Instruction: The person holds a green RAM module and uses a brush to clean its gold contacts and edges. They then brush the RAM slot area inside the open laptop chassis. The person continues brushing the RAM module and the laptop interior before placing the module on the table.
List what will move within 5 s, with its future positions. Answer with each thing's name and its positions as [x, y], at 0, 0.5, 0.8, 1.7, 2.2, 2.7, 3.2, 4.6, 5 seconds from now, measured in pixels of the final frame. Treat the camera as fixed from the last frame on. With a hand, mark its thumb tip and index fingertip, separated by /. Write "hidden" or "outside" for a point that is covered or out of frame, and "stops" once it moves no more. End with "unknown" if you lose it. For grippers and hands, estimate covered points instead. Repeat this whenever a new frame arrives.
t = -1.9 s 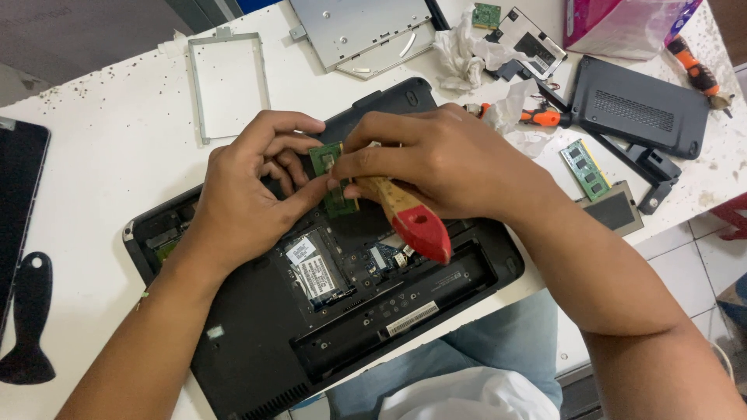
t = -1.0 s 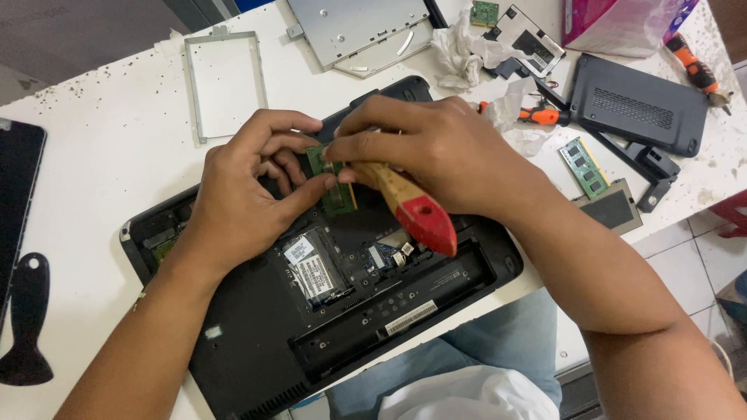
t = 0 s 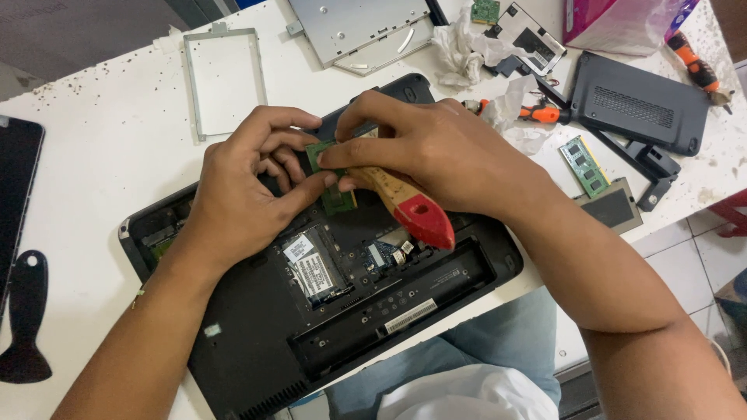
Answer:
wooden brush with red-tipped handle: [391, 189] [390, 200] [394, 205] [397, 208] [396, 205] [389, 202] [389, 202] [405, 163] [401, 178]
right hand: [347, 180]/[326, 157] [343, 183]/[327, 165] [343, 183]/[326, 165] [354, 170]/[325, 163] [352, 170]/[327, 163] [349, 176]/[321, 162] [357, 164]/[324, 162] [342, 162]/[338, 145] [340, 180]/[340, 177]

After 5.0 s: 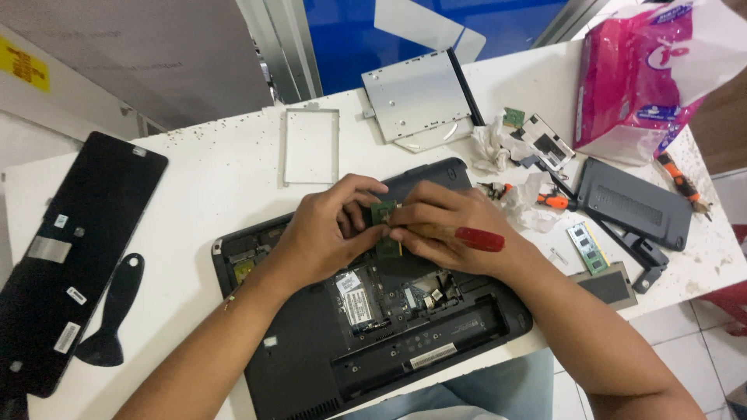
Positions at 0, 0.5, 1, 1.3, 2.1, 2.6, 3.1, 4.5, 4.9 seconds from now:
wooden brush with red-tipped handle: [441, 233] [450, 224] [458, 235] [446, 243] [447, 244] [439, 244] [443, 239] [458, 235] [463, 241]
left hand: [386, 230]/[383, 190] [383, 247]/[389, 195] [386, 256]/[386, 197] [386, 252]/[383, 192] [385, 245]/[381, 192] [383, 239]/[376, 186] [385, 236]/[378, 185] [398, 254]/[385, 188] [400, 258]/[388, 188]
right hand: [394, 229]/[394, 226] [400, 217]/[402, 220] [402, 229]/[417, 237] [399, 234]/[406, 235] [397, 247]/[397, 219] [395, 246]/[393, 220] [394, 237]/[397, 213] [410, 245]/[409, 233] [412, 244]/[416, 235]

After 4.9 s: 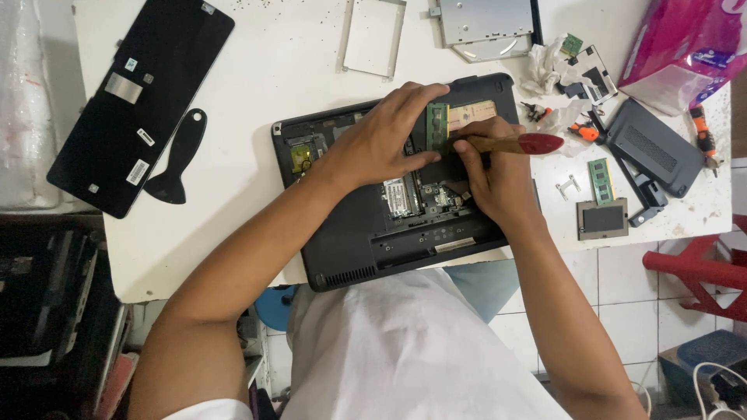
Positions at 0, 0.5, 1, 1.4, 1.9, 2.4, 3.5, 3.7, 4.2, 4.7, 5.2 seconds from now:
wooden brush with red-tipped handle: [502, 145] [502, 150] [505, 145] [497, 142] [520, 136] [513, 133] [526, 135] [522, 140] [513, 145] [503, 146] [494, 144]
left hand: [440, 155]/[447, 84] [440, 159]/[448, 82] [409, 184]/[410, 121] [306, 224]/[306, 204] [296, 203]/[302, 183] [295, 185]/[302, 161] [433, 158]/[439, 90] [433, 156]/[438, 95] [438, 155]/[442, 96] stops
right hand: [455, 142]/[460, 135] [458, 145]/[461, 143] [461, 139]/[464, 135] [458, 138]/[460, 139] [467, 130]/[469, 124] [460, 131]/[462, 127] [477, 128]/[482, 122] [475, 131]/[478, 126] [467, 136]/[470, 130] [464, 130]/[469, 124] [466, 128]/[465, 118]

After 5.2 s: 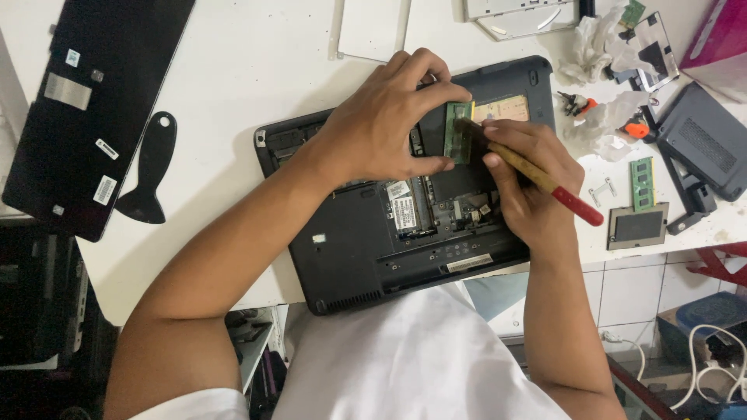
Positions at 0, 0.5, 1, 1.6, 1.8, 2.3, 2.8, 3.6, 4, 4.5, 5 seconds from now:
wooden brush with red-tipped handle: [528, 169] [527, 171] [520, 166] [522, 168] [517, 175] [531, 173] [517, 169] [553, 174] [540, 174] [543, 161] [543, 164]
right hand: [493, 147]/[493, 133] [491, 148]/[487, 137] [493, 143]/[490, 132] [492, 147]/[488, 136] [488, 152]/[483, 141] [497, 150]/[494, 136] [491, 146]/[483, 134] [535, 160]/[535, 143] [515, 156]/[523, 148] [523, 147]/[528, 141] [520, 149]/[526, 143]

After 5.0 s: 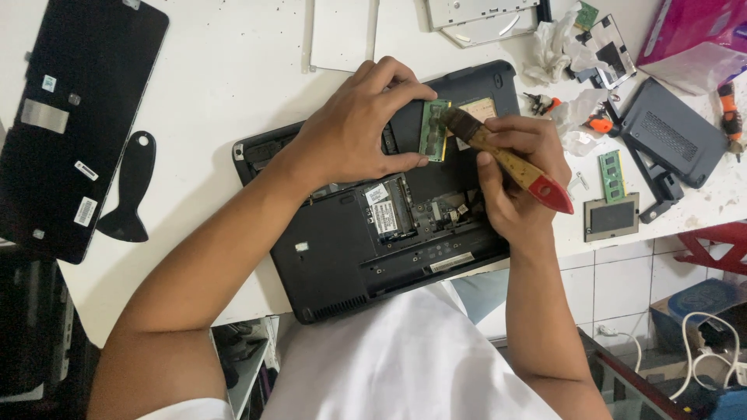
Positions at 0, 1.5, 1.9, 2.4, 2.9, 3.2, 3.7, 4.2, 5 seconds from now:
right hand: [486, 148]/[492, 142] [481, 160]/[480, 153] [486, 161]/[490, 148] [484, 168]/[489, 154] [486, 168]/[493, 157] [483, 166]/[491, 156] [484, 162]/[492, 152] [490, 169]/[496, 158] [488, 165]/[493, 153]

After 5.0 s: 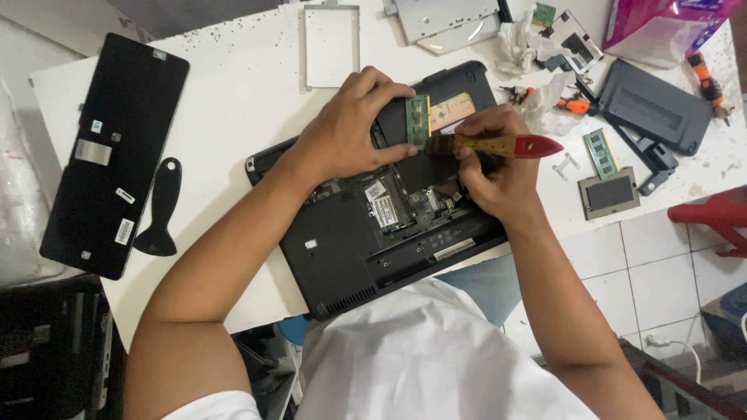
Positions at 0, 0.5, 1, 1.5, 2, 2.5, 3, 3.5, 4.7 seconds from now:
green RAM module: [418, 120] [420, 119] [419, 118] [419, 117] [419, 118] [419, 118] [423, 124] [455, 128] [424, 53]
wooden brush with red-tipped handle: [488, 146] [493, 136] [492, 138] [491, 135] [495, 136] [489, 138] [512, 141] [564, 170] [535, 184]
left hand: [413, 153]/[414, 92] [415, 149]/[412, 94] [414, 148]/[412, 93] [415, 148]/[412, 93] [414, 149]/[411, 94] [413, 148]/[411, 93] [417, 153]/[416, 99] [441, 158]/[456, 96] [416, 91]/[417, 33]
right hand: [468, 144]/[471, 131] [458, 136]/[458, 125] [454, 133]/[454, 123] [455, 133]/[454, 123] [454, 132]/[455, 122] [454, 133]/[457, 121] [474, 133]/[480, 121] [525, 157]/[531, 146] [497, 166]/[503, 170]

